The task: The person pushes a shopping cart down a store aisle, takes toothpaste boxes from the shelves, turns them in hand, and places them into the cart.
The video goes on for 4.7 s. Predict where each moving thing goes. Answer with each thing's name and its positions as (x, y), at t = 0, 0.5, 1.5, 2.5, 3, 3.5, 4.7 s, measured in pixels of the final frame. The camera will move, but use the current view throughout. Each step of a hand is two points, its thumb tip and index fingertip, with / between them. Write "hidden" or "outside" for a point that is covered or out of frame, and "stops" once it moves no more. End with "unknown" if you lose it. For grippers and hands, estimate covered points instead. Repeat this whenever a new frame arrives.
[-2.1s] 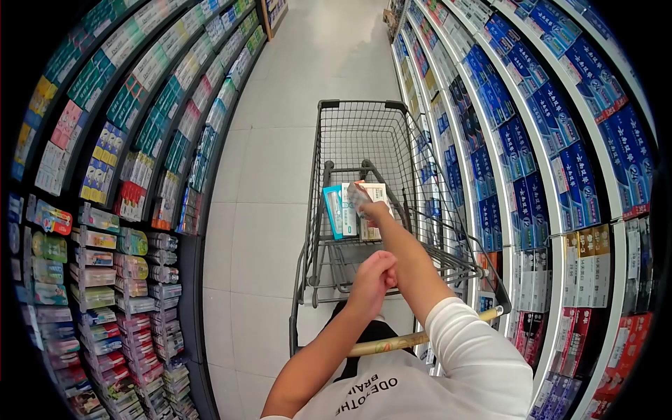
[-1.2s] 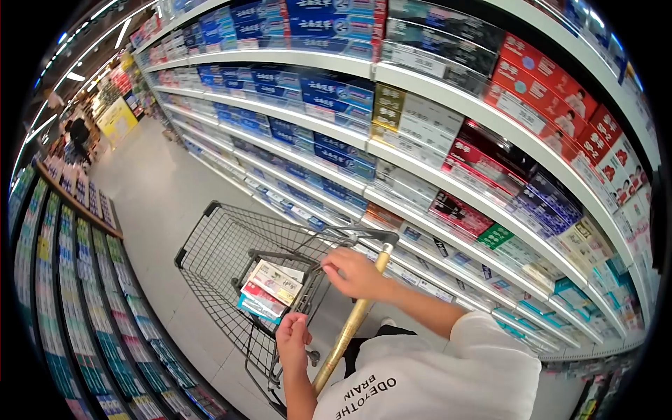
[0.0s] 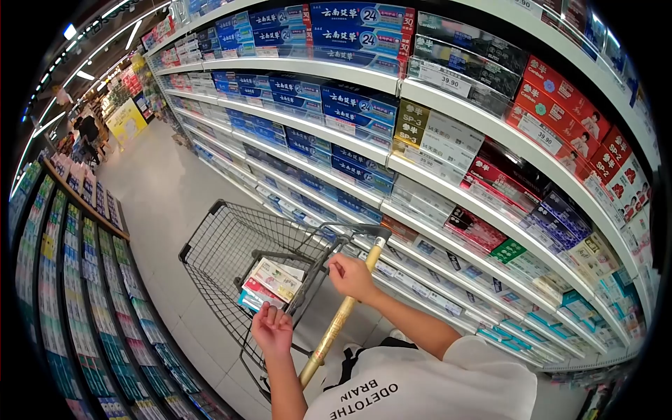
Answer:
wire shopping cart with gold handle: (273, 278) (258, 267) (255, 244) stops
gold and white toothpaste box: (442, 125) (442, 125) (442, 125) (442, 131) (414, 168) (337, 237) (318, 241)
left hand: (262, 308)/(265, 307) (234, 288)/(238, 286) (260, 278)/(264, 280) (413, 120)/(405, 109) (380, 167)/(362, 133) (305, 236)/(304, 238) (301, 257)/(274, 242)
right hand: (332, 268)/(333, 267) (306, 253)/(308, 252) (476, 177)/(485, 168) (466, 140)/(482, 138) (445, 186)/(466, 173) (368, 205)/(365, 210) (353, 207)/(340, 214)

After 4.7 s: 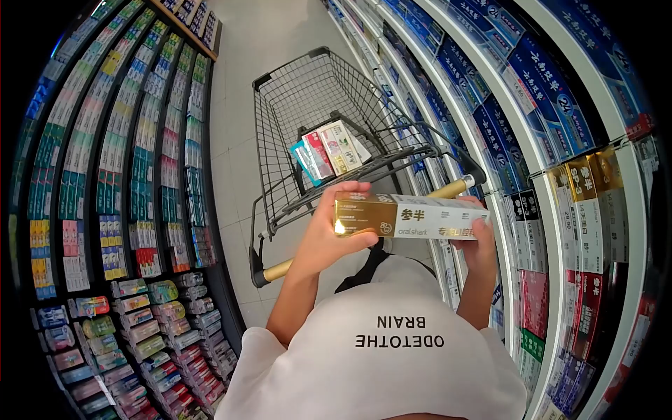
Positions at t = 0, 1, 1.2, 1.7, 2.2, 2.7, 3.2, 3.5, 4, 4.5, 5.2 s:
gold and white toothpaste box: (411, 216) (426, 209) (424, 212) (414, 228) (426, 231) (424, 230) (425, 230) (426, 228) stops
left hand: (378, 239)/(358, 184) (388, 233)/(368, 179) (375, 214)/(375, 194) (378, 249)/(365, 207) (393, 254)/(383, 215) (393, 254)/(382, 214) (395, 255)/(385, 212) (395, 252)/(384, 210) (395, 252)/(384, 211) (392, 247)/(381, 202) (385, 239)/(374, 187)
right hand: (480, 220)/(457, 201) (480, 221)/(477, 196) (473, 229)/(478, 193) (445, 256)/(462, 217) (453, 257)/(471, 210) (451, 255)/(468, 210) (453, 253)/(469, 208) (455, 252)/(471, 208) (457, 255)/(477, 208) (460, 258)/(486, 211) (455, 261)/(485, 213)

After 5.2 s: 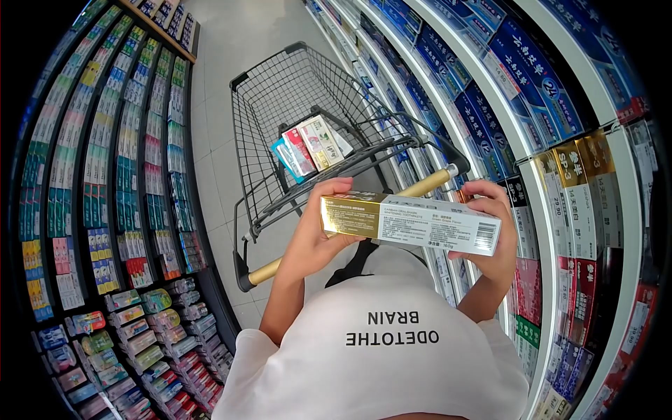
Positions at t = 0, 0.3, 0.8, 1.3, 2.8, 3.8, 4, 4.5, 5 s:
gold and white toothpaste box: (408, 223) (406, 221) (404, 220) (398, 220) (409, 240) (401, 229) (396, 220) (368, 165) (312, 128)
left hand: (365, 237)/(350, 185) (364, 238)/(348, 190) (361, 238)/(347, 193) (358, 240)/(343, 197) (363, 259)/(345, 213) (362, 251)/(342, 210) (357, 241)/(336, 201) (329, 192)/(307, 151) (290, 164)/(263, 140)
right hand: (439, 257)/(469, 205) (439, 253)/(465, 202) (437, 249)/(462, 199) (432, 247)/(454, 198) (446, 281)/(476, 215) (438, 257)/(462, 202) (434, 248)/(456, 195) (414, 189)/(426, 138) (359, 129)/(347, 89)

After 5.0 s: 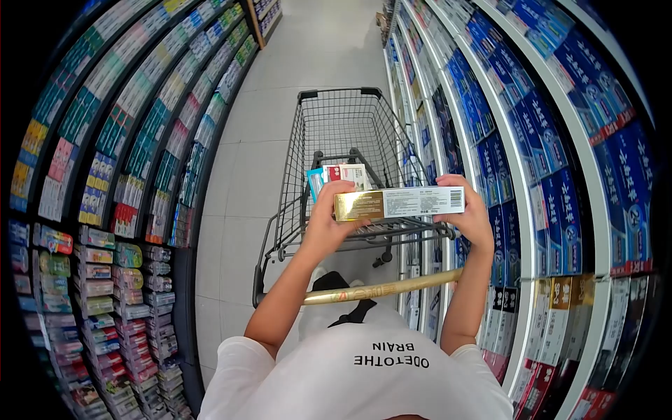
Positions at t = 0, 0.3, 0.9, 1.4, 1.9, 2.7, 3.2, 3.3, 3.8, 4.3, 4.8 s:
gold and white toothpaste box: (400, 203) (375, 187) (375, 197) (374, 197) (372, 197) (372, 196) (376, 196) (386, 176) (368, 165) (352, 179) (358, 177)
left hand: (366, 223)/(354, 191) (345, 210)/(332, 181) (346, 215)/(334, 188) (344, 213)/(334, 187) (341, 214)/(333, 187) (345, 211)/(332, 187) (325, 187)/(345, 195) (346, 201)/(350, 202) (370, 236)/(376, 234) (356, 216)/(357, 221) (341, 209)/(350, 207)
right hand: (434, 221)/(442, 186) (409, 201)/(412, 168) (405, 209)/(410, 178) (404, 210)/(409, 178) (402, 210)/(408, 179) (402, 207)/(408, 178) (421, 176)/(413, 183) (429, 163)/(421, 167) (376, 161)/(378, 171) (357, 186)/(358, 190) (364, 167)/(370, 168)

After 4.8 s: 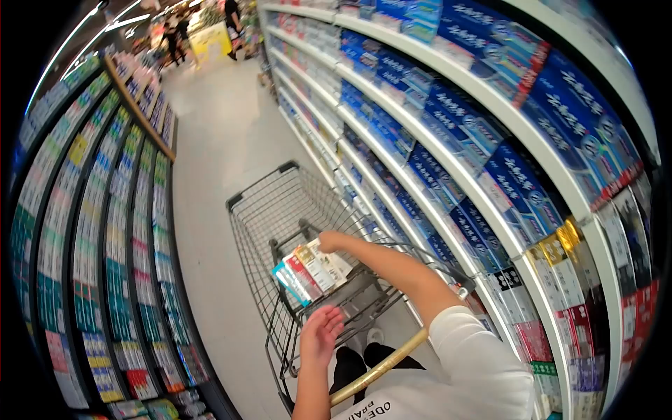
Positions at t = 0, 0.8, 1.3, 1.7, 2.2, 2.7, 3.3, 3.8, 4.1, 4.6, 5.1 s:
wire shopping cart with gold handle: (315, 262) (337, 268) (319, 246) (300, 222) (271, 181) (258, 162) (254, 142) (248, 121) (246, 114) (237, 105) (228, 99)
left hand: (321, 316)/(328, 308) (293, 311)/(299, 306) (306, 287)/(298, 297) (297, 268)/(289, 275) (264, 216)/(259, 225) (239, 187)/(233, 194) (230, 159)/(224, 166) (230, 134)/(225, 140) (229, 125)/(224, 131) (223, 115)/(218, 121) (215, 108)/(212, 113)
right hand: (318, 249)/(324, 245) (368, 289)/(367, 287) (337, 273)/(343, 269) (320, 254)/(328, 243) (286, 203)/(296, 195) (258, 176)/(265, 168) (246, 153)/(253, 146) (244, 126)/(251, 120) (241, 114)/(250, 112) (234, 103)/(241, 101) (226, 100)/(233, 98)

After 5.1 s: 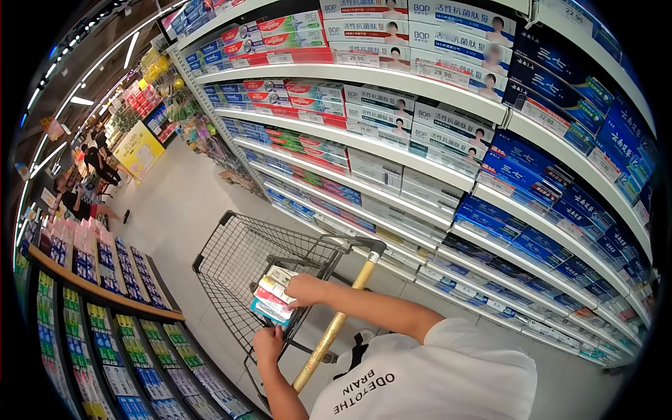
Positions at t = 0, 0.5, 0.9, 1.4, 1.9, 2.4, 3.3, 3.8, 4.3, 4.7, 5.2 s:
wire shopping cart with gold handle: (273, 288) (269, 282) (269, 279) stops
white and teal BOP toothpaste box: (454, 123) (454, 123) (454, 123) (454, 123) (454, 122) (450, 143) (340, 277) (346, 281) stops
left hand: (280, 327)/(278, 336) (272, 323)/(270, 332) (274, 313)/(268, 309) (412, 143)/(407, 115) (430, 122)/(422, 103) (409, 142)/(415, 119) (290, 296)/(305, 290) (327, 308)/(309, 291) (326, 308)/(314, 289) (316, 302)/(317, 292) (317, 303)/(319, 295)
right hand: (292, 310)/(297, 296) (279, 284)/(276, 276) (415, 182)/(418, 171) (475, 159)/(487, 137) (480, 140)/(486, 142) (482, 174)/(489, 151) (374, 215)/(357, 254) (384, 220)/(365, 262) (379, 235)/(372, 248) (383, 232)/(373, 249) (389, 226)/(374, 246)

